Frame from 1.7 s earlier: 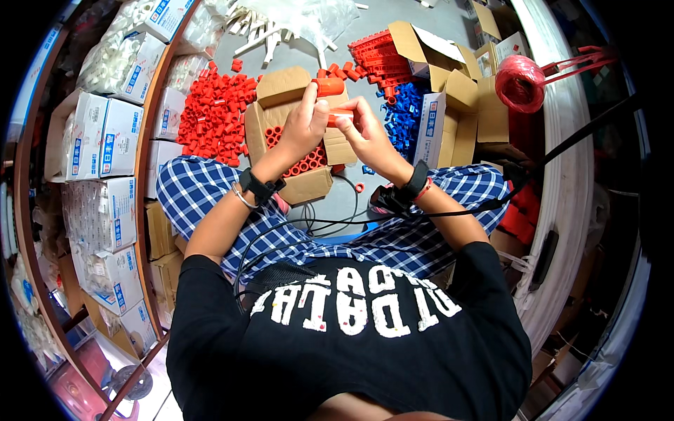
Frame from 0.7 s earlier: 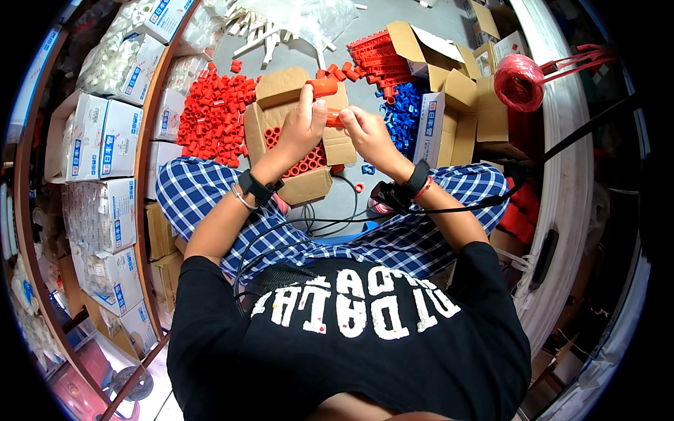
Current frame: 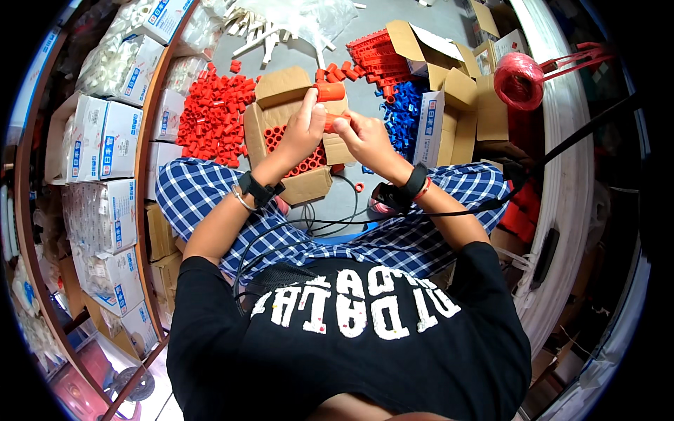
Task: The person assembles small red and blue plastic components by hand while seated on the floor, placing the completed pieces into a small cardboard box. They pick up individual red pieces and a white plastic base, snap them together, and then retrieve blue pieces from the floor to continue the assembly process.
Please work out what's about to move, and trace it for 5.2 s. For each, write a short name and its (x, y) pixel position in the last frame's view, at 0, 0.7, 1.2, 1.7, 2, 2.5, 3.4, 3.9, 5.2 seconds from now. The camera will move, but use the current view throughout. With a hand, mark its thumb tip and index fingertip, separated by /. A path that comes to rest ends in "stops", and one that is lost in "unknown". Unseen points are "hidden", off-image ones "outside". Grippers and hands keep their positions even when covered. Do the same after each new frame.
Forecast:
red plastic pipe coupling: (330, 92) (334, 116) (334, 125) (338, 134) (334, 137) (324, 116) (325, 126) (309, 113) hidden
red plastic pipe coupling: (334, 123) (340, 131) (342, 136) (369, 127) (369, 127) (369, 127) (341, 98) (326, 83) (288, 109)
left hand: (322, 107)/(318, 89) (331, 108)/(337, 112) (323, 108)/(324, 127) (332, 123)/(319, 132) (331, 129)/(316, 133) (323, 118)/(314, 115) (319, 130)/(315, 123) (307, 117)/(302, 110) (283, 98)/(288, 106)
right hand: (335, 120)/(343, 133) (339, 112)/(342, 136) (337, 117)/(340, 135) (341, 119)/(342, 150) (336, 120)/(338, 150) (352, 93)/(356, 92) (369, 137)/(372, 134) (329, 87)/(333, 83) (404, 71)/(393, 72)

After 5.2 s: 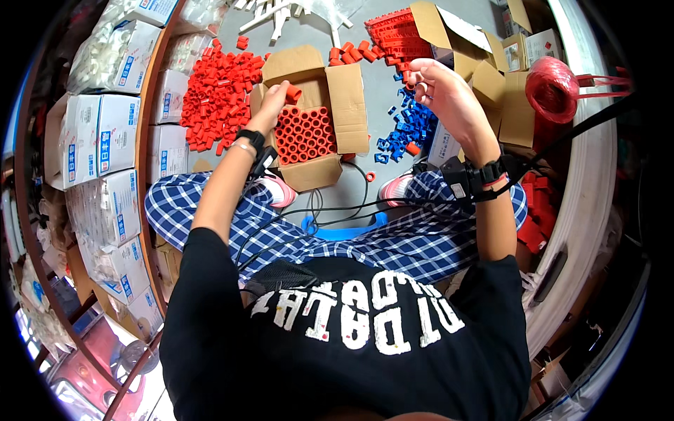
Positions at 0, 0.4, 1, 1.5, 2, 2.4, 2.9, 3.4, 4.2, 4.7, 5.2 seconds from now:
red plastic pipe coupling: (293, 95) (310, 98) (305, 104) hidden hidden hidden hidden hidden hidden hidden hidden
left hand: (288, 82)/(294, 89) (314, 98)/(308, 98) (311, 107)/(306, 105) (314, 119)/(309, 111) (309, 120)/(308, 110) (295, 108)/(300, 108) (317, 116)/(319, 107) (311, 87)/(309, 81) (312, 112)/(304, 102) (328, 134)/(322, 123) (330, 100)/(322, 79)
right hand: (425, 68)/(411, 67) (432, 69)/(422, 67) (409, 76)/(400, 80) (400, 83)/(394, 88) (395, 85)/(390, 90) (395, 88)/(390, 93) (378, 110)/(380, 112) (323, 134)/(335, 112) (348, 119)/(345, 113) (355, 121)/(352, 114) (362, 72)/(364, 55)

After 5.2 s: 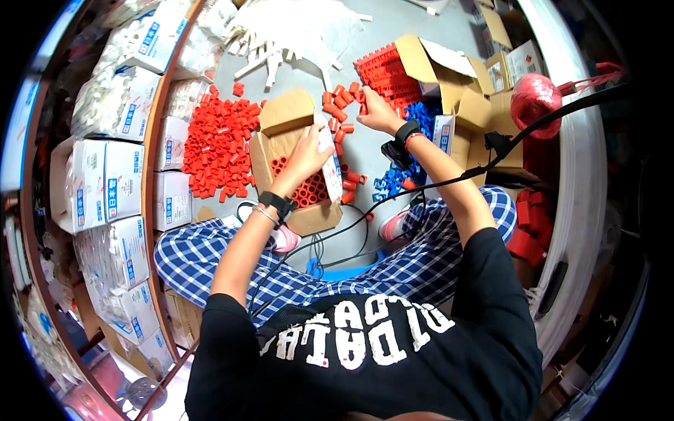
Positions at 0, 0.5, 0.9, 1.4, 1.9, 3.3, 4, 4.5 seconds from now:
red plastic pipe coupling: (361, 98) (320, 126) (320, 138) (314, 146) (319, 146) hidden hidden hidden
red plastic pipe coupling: (363, 109) (341, 135) (348, 137) (335, 163) (344, 138) (327, 173) (319, 141) (323, 146)
left hand: (330, 148)/(321, 127) (314, 123)/(311, 113) (303, 133)/(303, 135) (293, 124)/(308, 146) (304, 139)/(305, 140) (319, 155)/(320, 152) (301, 126)/(304, 143) (306, 132)/(306, 140)
right hand: (358, 117)/(359, 100) (327, 144)/(323, 119) (320, 146)/(331, 134) (318, 162)/(321, 144) (321, 137)/(329, 145) (318, 162)/(326, 183) (321, 139)/(327, 145) (329, 137)/(333, 169)

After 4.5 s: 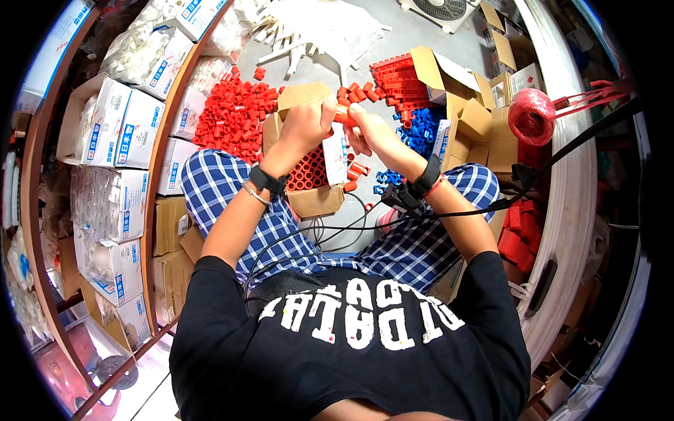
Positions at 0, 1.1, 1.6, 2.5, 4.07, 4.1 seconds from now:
red plastic pipe coupling: hidden (344, 123) (320, 136) (277, 110) hidden hidden
red plastic pipe coupling: (344, 115) (353, 104) (324, 119) (271, 99) hidden hidden
left hand: (333, 99)/(328, 110) (340, 110)/(342, 104) (323, 122)/(328, 121) (265, 101)/(275, 102) (331, 140)/(329, 139) (331, 141)/(328, 140)
right hand: (352, 107)/(350, 136) (346, 111)/(349, 109) (324, 124)/(325, 115) (356, 152)/(348, 134) (357, 168)/(351, 163) (356, 168)/(351, 164)

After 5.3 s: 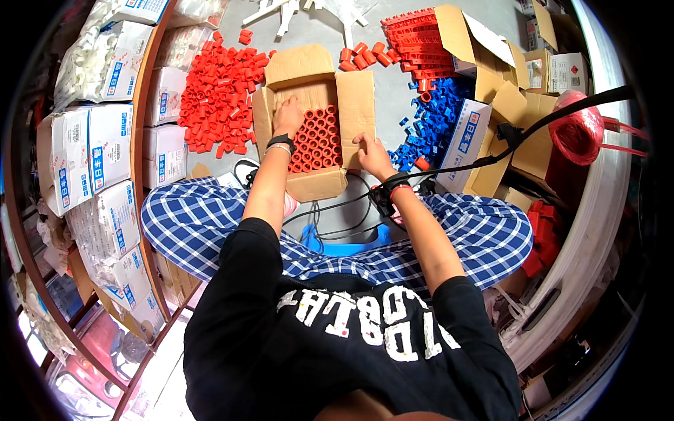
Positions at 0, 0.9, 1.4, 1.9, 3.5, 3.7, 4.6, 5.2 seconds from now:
small open cardboard box: (311, 124) (309, 123) (311, 119) (309, 119) (301, 142) stops
red plastic pipe coupling: hidden hidden hidden hidden (367, 79) (375, 80) (363, 97) (348, 113)
red plastic pipe coupling: hidden (430, 88) (430, 85) (421, 82) hidden hidden (376, 173) (372, 173)
left hand: (300, 107)/(301, 97) (318, 83)/(307, 80) (333, 112)/(325, 101) (333, 114)/(326, 109) (372, 89)/(364, 67) (382, 88)/(375, 69) (354, 100)/(351, 79) (320, 87)/(331, 101)
right hand: (363, 150)/(359, 140) (352, 135)/(343, 128) (424, 91)/(430, 89) (415, 87)/(429, 84) (373, 92)/(371, 72) (384, 95)/(382, 76) (363, 111)/(360, 105) (344, 134)/(367, 118)

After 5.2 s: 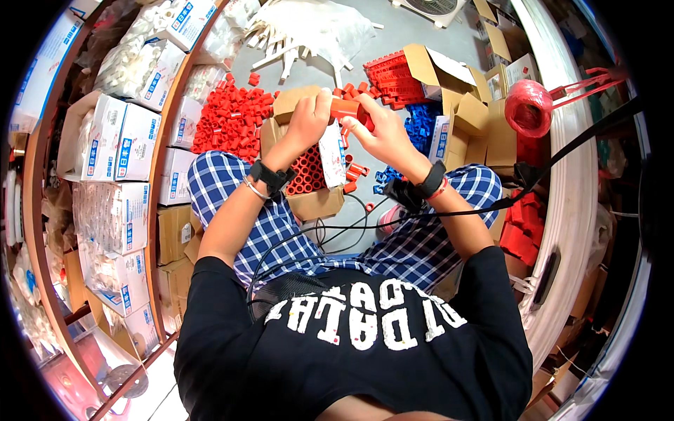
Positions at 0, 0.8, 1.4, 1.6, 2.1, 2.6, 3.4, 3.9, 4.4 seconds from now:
red plastic pipe coupling: (344, 108) (354, 100) (355, 99) (348, 96) (325, 74) (314, 67) (323, 69) (338, 79) (342, 86)
red plastic pipe coupling: (366, 121) (366, 123) (366, 125) (367, 124) (360, 102) (358, 98) (359, 100) (360, 106) (356, 106)
left hand: (326, 89)/(332, 106) (343, 91)/(337, 98) (346, 96)/(353, 105) (350, 100)/(357, 100) (362, 120)/(334, 81) (347, 104)/(322, 77) (352, 108)/(332, 73) (354, 115)/(342, 84) (341, 99)/(349, 89)
right hand: (344, 119)/(358, 112) (354, 103)/(358, 103) (360, 96)/(350, 109) (364, 95)/(350, 109) (370, 96)/(362, 92) (365, 95)/(362, 99) (368, 95)/(360, 102) (371, 97)/(358, 103) (362, 101)/(362, 107)

